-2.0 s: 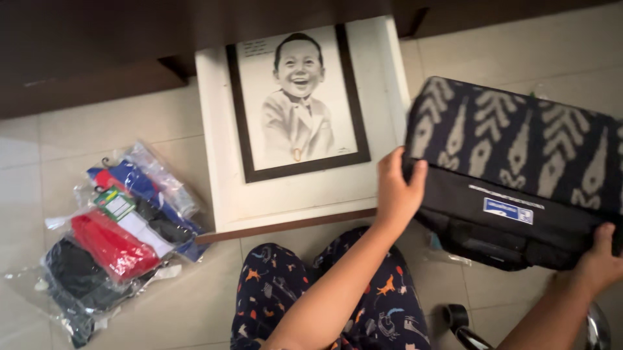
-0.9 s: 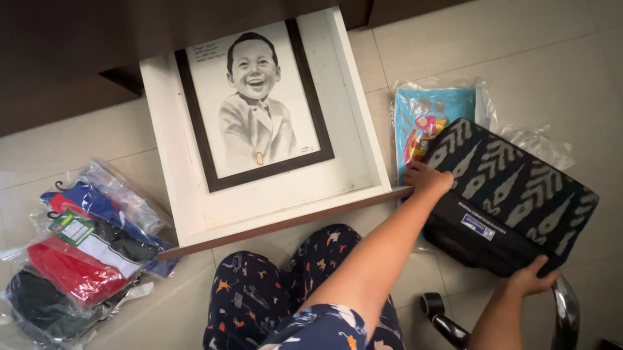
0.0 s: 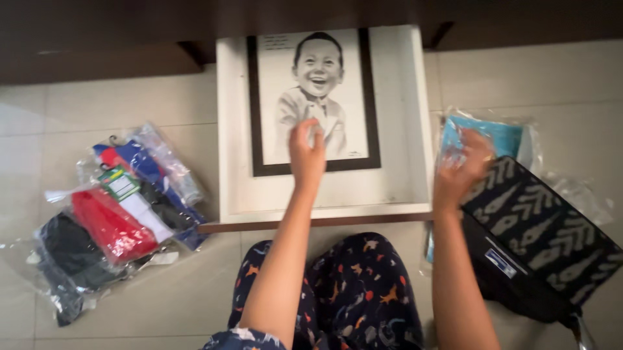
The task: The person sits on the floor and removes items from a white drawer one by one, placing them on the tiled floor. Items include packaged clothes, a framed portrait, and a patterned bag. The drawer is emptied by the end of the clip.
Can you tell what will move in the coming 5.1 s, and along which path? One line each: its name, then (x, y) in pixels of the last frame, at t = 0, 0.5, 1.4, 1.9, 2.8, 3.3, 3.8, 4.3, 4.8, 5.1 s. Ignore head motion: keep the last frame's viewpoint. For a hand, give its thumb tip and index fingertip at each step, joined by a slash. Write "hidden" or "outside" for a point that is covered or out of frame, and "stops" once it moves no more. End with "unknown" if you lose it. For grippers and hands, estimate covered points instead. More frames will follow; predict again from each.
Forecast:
framed portrait of a child: (313, 93) (321, 95) (337, 112) (340, 141) (429, 201) (566, 210) (566, 224) (555, 209) (553, 207) (559, 204)
left hand: (319, 131)/(316, 122) (279, 144)/(248, 139) (265, 147)/(261, 164) (254, 170)/(260, 185) (340, 247)/(335, 261) (500, 220)/(478, 226) (515, 216)/(492, 216) (505, 216)/(485, 213) (492, 218)/(484, 214) (494, 223)/(480, 212)
right hand: (456, 154)/(462, 132) (363, 139)/(382, 128) (405, 121)/(413, 129) (412, 155)/(418, 146) (540, 266)/(545, 253) outside outside outside outside outside

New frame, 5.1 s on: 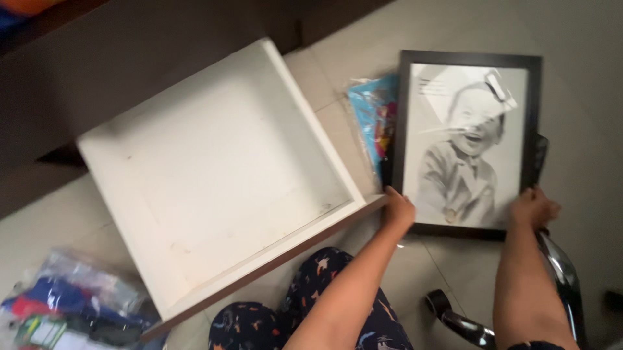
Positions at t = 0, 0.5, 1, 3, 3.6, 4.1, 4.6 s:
framed portrait of a child: (465, 145) (445, 145) stops
left hand: (405, 197)/(391, 191) (375, 229)/(372, 208) (133, 256)/(104, 246) (45, 330)/(30, 322) outside (27, 349)/outside outside
right hand: (530, 189)/(538, 186) (486, 163)/(513, 150) (303, 156)/(305, 130) unknown

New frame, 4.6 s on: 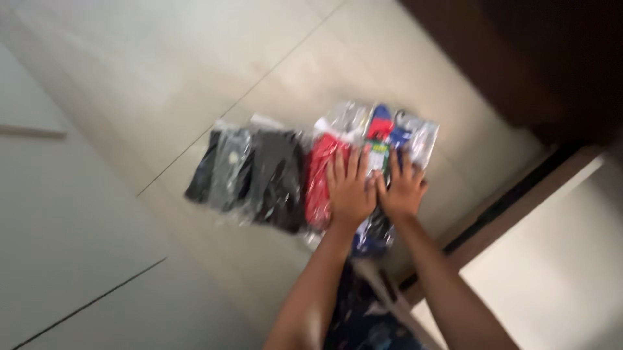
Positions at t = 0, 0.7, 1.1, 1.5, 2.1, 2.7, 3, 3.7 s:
black and white sock pack with green label: (376, 185) (376, 185) (376, 185) (376, 185) (509, 223) (558, 224) (552, 224) (591, 184)
left hand: (373, 174)/(364, 144) (365, 166)/(362, 138) (365, 163)/(353, 137) (368, 169)/(360, 146) (496, 215)/(507, 194) (527, 222)/(541, 204) (514, 234)/(523, 222) (560, 204)/(573, 184)
right hand: (376, 172)/(394, 147) (369, 161)/(389, 134) (374, 164)/(396, 150) (374, 170)/(387, 154) (515, 210)/(546, 204) (556, 226)/(586, 220) (525, 241)/(557, 232) (567, 193)/(589, 181)

